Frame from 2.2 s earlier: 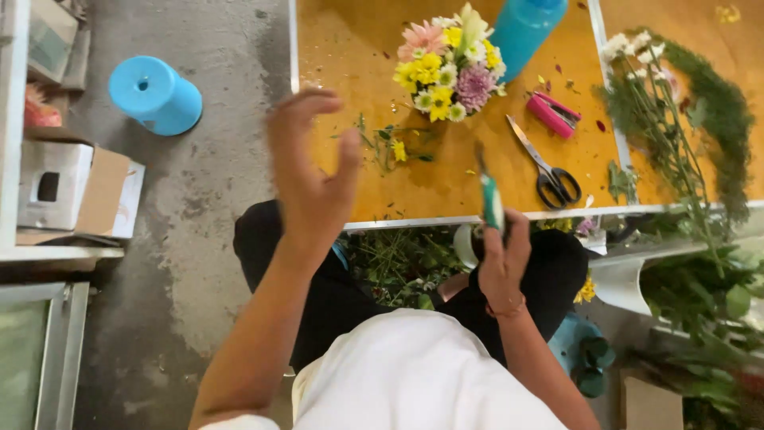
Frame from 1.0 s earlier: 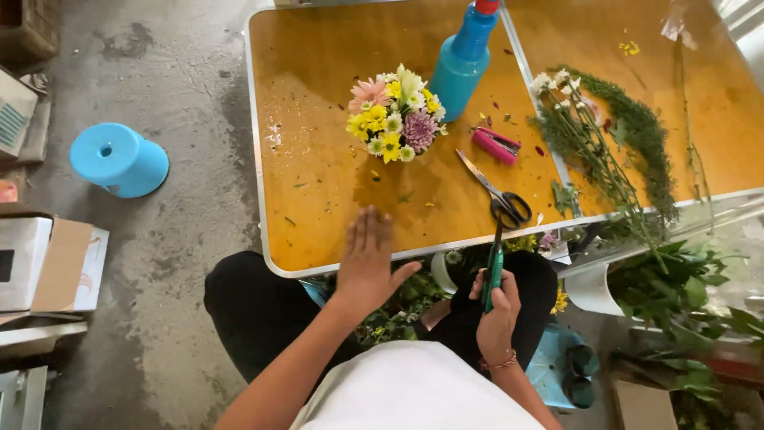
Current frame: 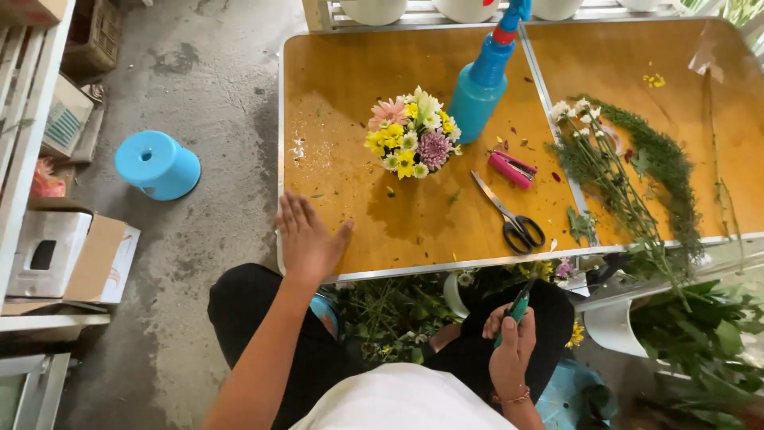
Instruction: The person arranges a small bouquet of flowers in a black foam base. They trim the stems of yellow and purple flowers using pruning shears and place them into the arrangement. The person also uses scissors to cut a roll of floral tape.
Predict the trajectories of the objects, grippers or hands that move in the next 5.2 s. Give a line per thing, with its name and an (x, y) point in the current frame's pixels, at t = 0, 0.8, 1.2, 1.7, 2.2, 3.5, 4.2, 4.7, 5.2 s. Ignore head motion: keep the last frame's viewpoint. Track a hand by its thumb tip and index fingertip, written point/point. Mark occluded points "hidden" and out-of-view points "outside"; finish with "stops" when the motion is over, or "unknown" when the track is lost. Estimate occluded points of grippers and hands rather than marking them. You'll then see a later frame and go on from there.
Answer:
green utility knife: (517, 311) (552, 341) (532, 309) (529, 276) (453, 225) stops
black-handled scissors: (509, 217) (509, 217) (509, 217) (509, 217) (509, 217) (506, 214) (516, 276) (487, 228) (468, 212)
left hand: (355, 219)/(300, 192) (480, 245)/(471, 206) (422, 328)/(432, 297) (457, 323)/(469, 300) (394, 182)/(360, 142) (323, 286)/(324, 276) (257, 296)/(251, 282) stops
right hand: (509, 314)/(499, 322) (542, 344)/(530, 348) (522, 319)/(513, 324) (525, 283)/(513, 283) (460, 246)/(472, 232) (516, 236)/(529, 229) (504, 313)/(507, 297) (482, 233)/(489, 246) (468, 219)/(479, 234)

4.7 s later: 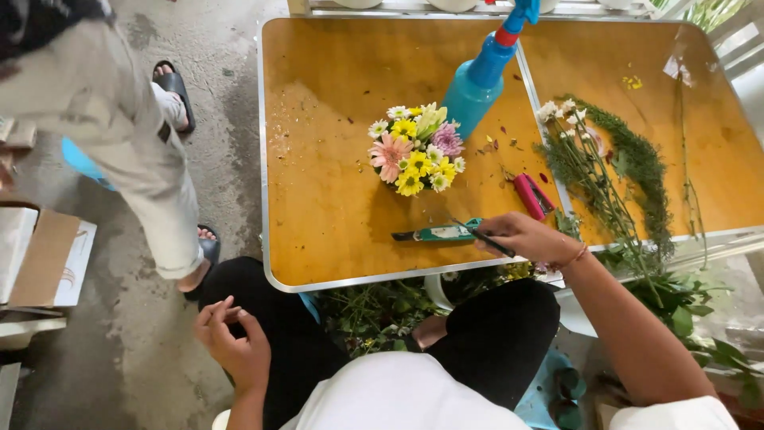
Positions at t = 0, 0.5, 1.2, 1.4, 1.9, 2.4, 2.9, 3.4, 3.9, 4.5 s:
green utility knife: (442, 233) (442, 233) (442, 233) (442, 233) (442, 233) (442, 233) (442, 233) (442, 233) (460, 231) (442, 261)
black-handled scissors: (481, 236) (463, 221) (458, 217) (451, 216) (419, 240) (413, 235) (408, 274) (550, 320) (545, 323) (513, 315)
left hand: (238, 311)/(231, 299) (241, 308)/(234, 296) (240, 309)/(234, 296) (240, 309)/(233, 296) (240, 309)/(233, 297) (240, 308)/(233, 296) (243, 307)/(231, 293) (434, 279)/(430, 247) (433, 247)/(458, 224) (423, 264)/(445, 254)
right hand: (477, 243)/(483, 255) (464, 229)/(474, 243) (455, 229)/(467, 238) (457, 230)/(455, 235) (428, 255)/(437, 279) (416, 242)/(418, 274) (416, 293)/(430, 297) (531, 336)/(515, 323) (535, 329)/(513, 333) (503, 326)/(497, 323)

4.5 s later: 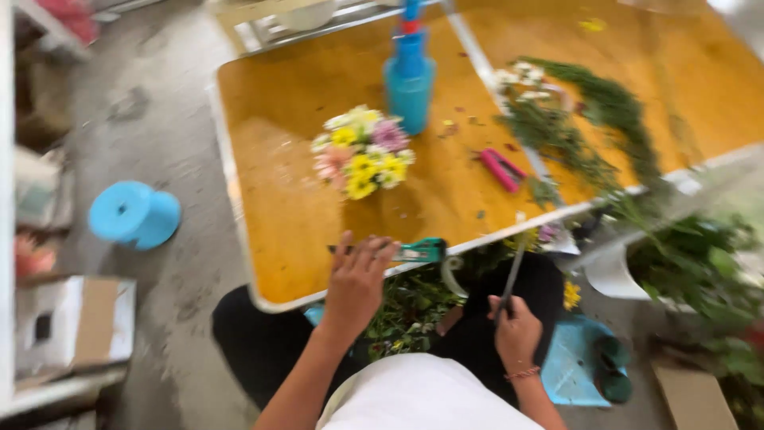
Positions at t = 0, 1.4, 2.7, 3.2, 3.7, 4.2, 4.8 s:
green utility knife: (400, 252) (374, 263) (370, 263) (370, 261) (369, 263) (362, 259) (363, 260)
black-handled scissors: (509, 290) (493, 283) (530, 150) (526, 159) (528, 148) stops
bunch of white flowers: (555, 134) (555, 134) (555, 134) (555, 134) (588, 101) (700, 96) outside
left hand: (376, 259)/(396, 245) (351, 277)/(363, 254) (350, 283)/(365, 256) (348, 285)/(364, 256) (353, 283)/(364, 255) (350, 279)/(361, 252) (361, 273)/(366, 252)
right hand: (498, 303)/(493, 301) (476, 296)/(489, 311) (536, 163)/(550, 164) (529, 160)/(535, 166) (606, 163)/(620, 157) (676, 179)/(674, 173) (674, 319)/(676, 314)

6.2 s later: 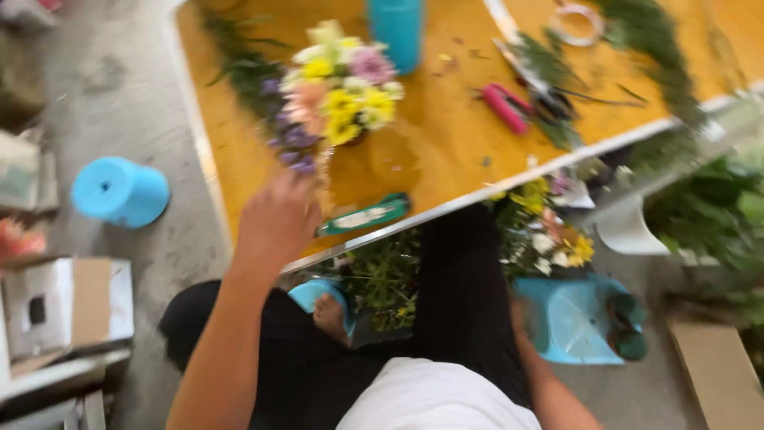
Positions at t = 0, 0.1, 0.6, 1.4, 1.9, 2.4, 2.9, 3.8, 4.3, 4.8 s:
small potted flower arrangement: (340, 90) (340, 90) (340, 90) (340, 90) (340, 90) (340, 90) (340, 90) (318, 113) stops
bunch of purple flowers: (263, 90) (263, 90) (251, 115) (31, 117) (81, 232) (276, 164) (546, 109) (446, 153) stops
single purple flower stem: hidden hidden hidden hidden hidden hidden hidden hidden (485, 89) (258, 190)
left hand: (312, 207)/(308, 191) (269, 159)/(262, 156) (236, 143)/(256, 87) outside (10, 217)/outside (291, 215)/(290, 171) (232, 194)/(229, 162) (280, 154)/(293, 146) (221, 173)/(204, 164) (188, 220)/(187, 211)
right hand: (492, 302)/(491, 303) (518, 292)/(518, 292) (464, 266)/(473, 249) (469, 248)/(475, 237) (479, 296)/(478, 256) (430, 298)/(423, 289) (501, 249)/(494, 253) (505, 224)/(510, 214) (510, 268)/(507, 260) (402, 299)/(397, 288)

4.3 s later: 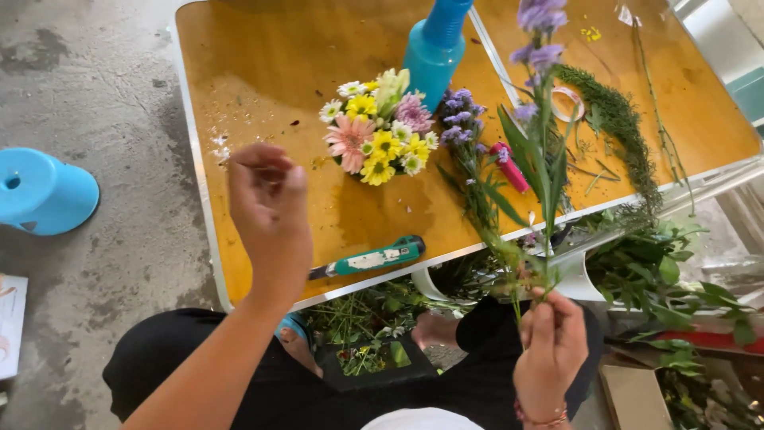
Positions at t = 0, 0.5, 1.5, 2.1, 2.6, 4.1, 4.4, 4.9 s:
green utility knife: (370, 258) (370, 258) (530, 243) (404, 319) hidden (424, 307) (445, 334) (437, 318)
single purple flower stem: (543, 137) (319, 195) (233, 204) (291, 216) (309, 219) (287, 230) (300, 225) (266, 221)
left hand: (300, 173)/(287, 161) (271, 220)/(267, 210) (222, 206)/(220, 201) (281, 229)/(276, 227) (297, 239)/(291, 236) (274, 236)/(272, 232) (280, 219)/(283, 218) (275, 220)/(263, 213)
right hand: (543, 308)/(538, 299) (432, 326)/(426, 313) (499, 245)/(510, 229) (386, 250)/(366, 270) (386, 255)/(383, 287) (389, 304)/(389, 298) (419, 315)/(413, 315) (418, 314)/(410, 290)

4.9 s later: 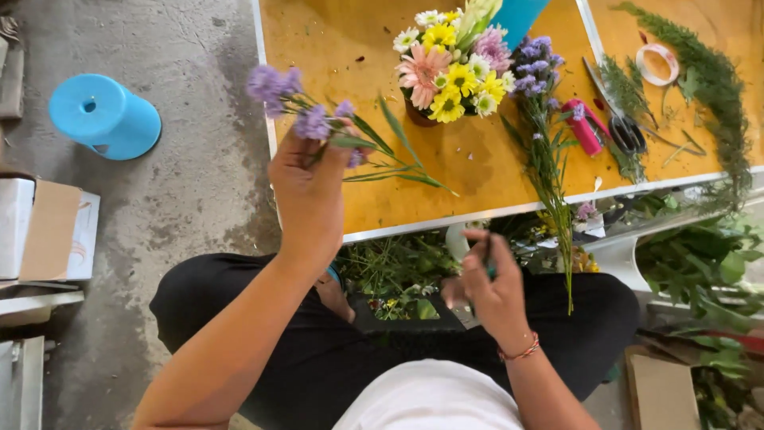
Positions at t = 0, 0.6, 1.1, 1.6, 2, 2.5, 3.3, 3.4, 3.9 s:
green utility knife: (488, 265) (483, 269) (493, 237) (485, 257) (478, 273) (479, 263) (492, 251) (492, 252) (494, 279)
single purple flower stem: (344, 135) (387, 161) (402, 203) (365, 308) (363, 155) (345, 149) (391, 169) (396, 173) (345, 149)
left hand: (353, 136)/(342, 127) (390, 163)/(387, 155) (424, 197)/(415, 197) (376, 272)/(392, 302) (371, 166)/(363, 176) (365, 168)/(350, 158) (400, 186)/(389, 178) (397, 188)/(387, 182) (352, 166)/(340, 167)
right hand: (471, 257)/(464, 234) (498, 238)/(471, 197) (500, 236)/(492, 199) (520, 246)/(497, 276) (442, 264)/(441, 266) (454, 248)/(448, 248) (459, 237)/(456, 228) (456, 234)/(457, 235) (457, 255)/(462, 247)

